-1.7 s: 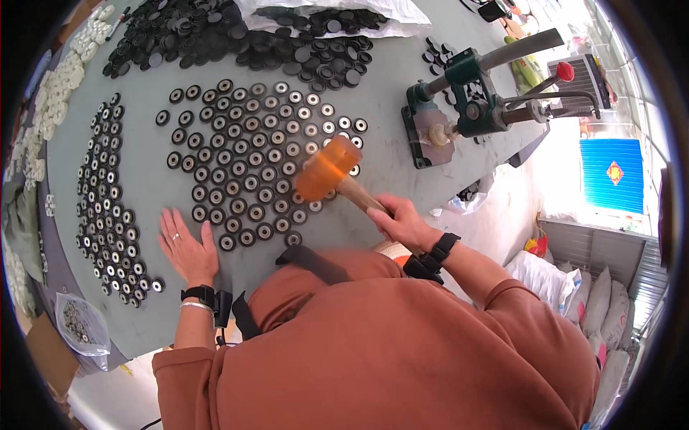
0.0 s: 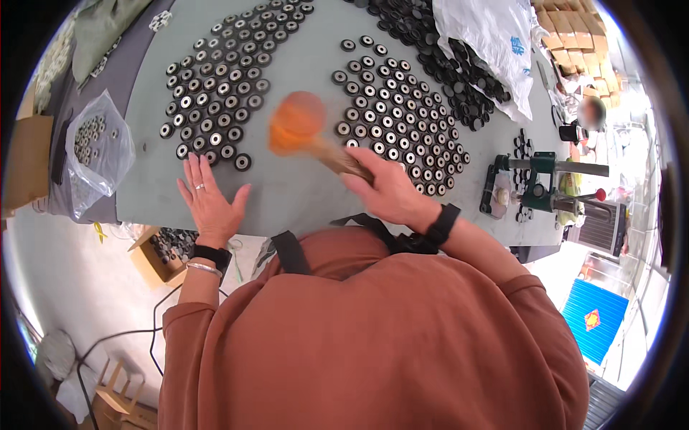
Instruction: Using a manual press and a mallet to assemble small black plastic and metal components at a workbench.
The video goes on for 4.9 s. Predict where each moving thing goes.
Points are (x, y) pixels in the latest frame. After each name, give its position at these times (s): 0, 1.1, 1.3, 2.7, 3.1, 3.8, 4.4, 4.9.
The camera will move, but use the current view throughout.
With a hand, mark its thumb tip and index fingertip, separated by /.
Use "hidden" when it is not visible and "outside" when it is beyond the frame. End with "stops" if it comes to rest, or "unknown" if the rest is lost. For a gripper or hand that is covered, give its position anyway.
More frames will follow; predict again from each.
orange mallet with wooden handle: (314, 138) (237, 128) (240, 92) (349, 69) (283, 41) (242, 53) (338, 45) (283, 31)
black plastic wheel with metal center: (242, 162) (242, 162) (242, 162) (298, 149) hidden hidden hidden hidden
left hand: (243, 188)/(203, 157) (245, 189)/(197, 163) (244, 190)/(196, 165) (295, 136)/(272, 101) (321, 161)/(306, 123) (274, 153)/(255, 129) (294, 101)/(272, 76) (336, 143)/(324, 115)
right hand: (347, 181)/(346, 156) (280, 150)/(270, 120) (278, 132)/(273, 97) (371, 115)/(372, 85) (314, 83)/(313, 48) (279, 89)/(275, 62) (361, 83)/(361, 56) (317, 66)/(310, 39)

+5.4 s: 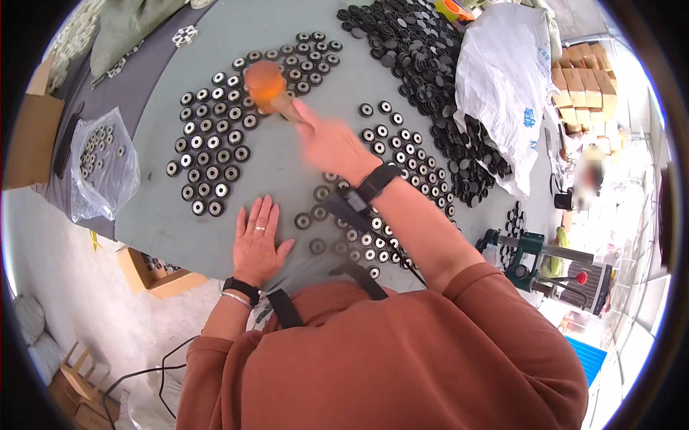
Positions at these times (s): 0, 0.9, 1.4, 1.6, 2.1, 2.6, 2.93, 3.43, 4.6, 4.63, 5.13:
orange mallet with wooden handle: (274, 95) (259, 158) (335, 135) (360, 139) (372, 135) (227, 139) (228, 151) (212, 161) (207, 208) (221, 217) (245, 134)
left hand: (288, 241)/(275, 205) (294, 241)/(276, 205) (280, 147)/(255, 118) (304, 167)/(285, 133) (334, 183)/(323, 145) (252, 253)/(227, 223) (247, 249)/(220, 222) unknown
right hand: (298, 132)/(296, 102) (293, 186)/(285, 151) (357, 180)/(357, 149) (377, 186)/(380, 155) (388, 182)/(393, 152) (273, 185)/(263, 151) (269, 197)/(258, 162) (250, 193)/(239, 162) (252, 246)/(231, 213) (264, 250)/(244, 217) (279, 171)/(274, 142)

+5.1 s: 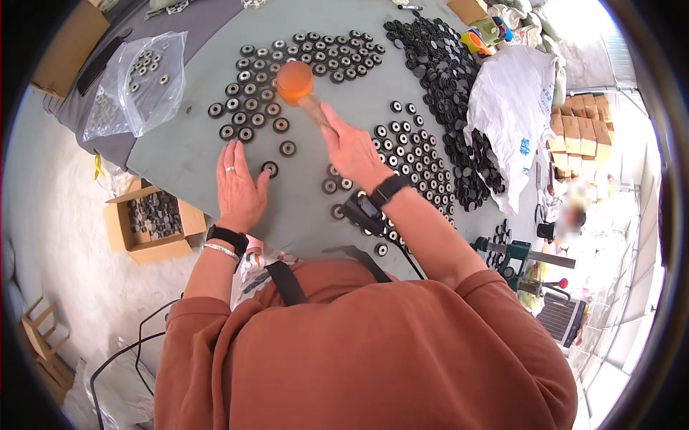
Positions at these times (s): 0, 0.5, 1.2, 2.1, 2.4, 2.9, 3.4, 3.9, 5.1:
orange mallet with wooden handle: (303, 94) (290, 96) (316, 140) (300, 80) (277, 80) (258, 105) (229, 122) (224, 82) (352, 79)
left hand: (265, 175)/(240, 144) (289, 159)/(258, 118) (300, 175)/(271, 118) (246, 144)/(227, 114) (247, 151)/(226, 117) (231, 165)/(216, 126) (201, 176)/(192, 139) (204, 175)/(197, 138) (326, 162)/(332, 130)
right hand: (324, 133)/(325, 108) (322, 123)/(316, 102) (343, 179)/(341, 154) (319, 130)/(324, 98) (294, 122)/(298, 95) (279, 143)/(280, 106) (265, 157)/(259, 123) (246, 127)/(246, 94) (358, 122)/(370, 98)

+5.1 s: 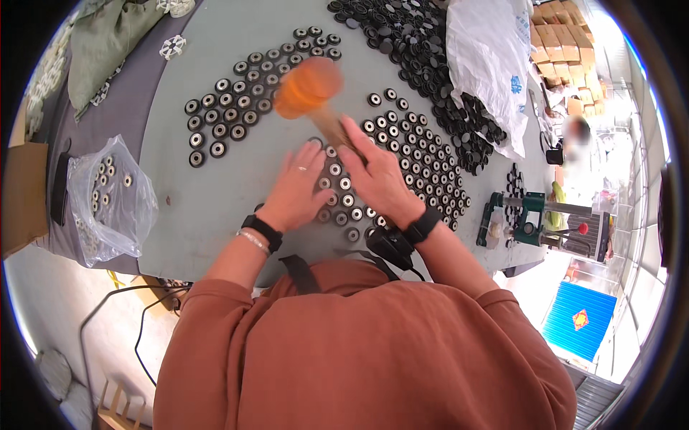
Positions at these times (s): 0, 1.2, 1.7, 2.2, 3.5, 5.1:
orange mallet with wooden handle: (319, 104) (207, 137) (184, 126) (227, 118) (336, 88) (344, 60)
left hand: (323, 190)/(318, 154) (205, 198)/(184, 176) (203, 194)/(180, 174) (207, 190)/(184, 169) (308, 182)/(299, 142) (301, 133)/(297, 102)
right hand: (343, 154)/(346, 118) (250, 180)/(236, 144) (221, 162)/(209, 125) (266, 152)/(259, 121) (353, 136)/(357, 105) (361, 101)/(365, 77)

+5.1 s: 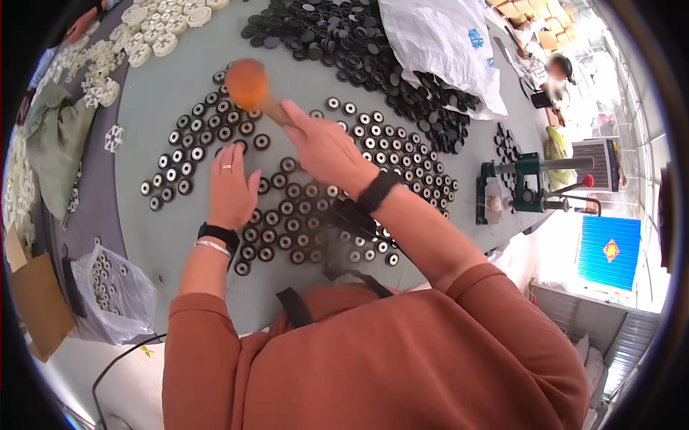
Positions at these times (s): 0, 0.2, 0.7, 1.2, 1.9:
orange mallet with wooden handle: (258, 95) (269, 102) (324, 76) (270, 81) (267, 22)
left hand: (255, 174)/(239, 146) (263, 165)/(249, 136) (279, 138)/(266, 109) (288, 169)/(278, 143) (274, 178)/(256, 149)
right hand: (290, 131)/(287, 102) (295, 127)/(292, 102) (345, 117)/(345, 89) (301, 109)/(298, 90) (286, 58)/(286, 35)

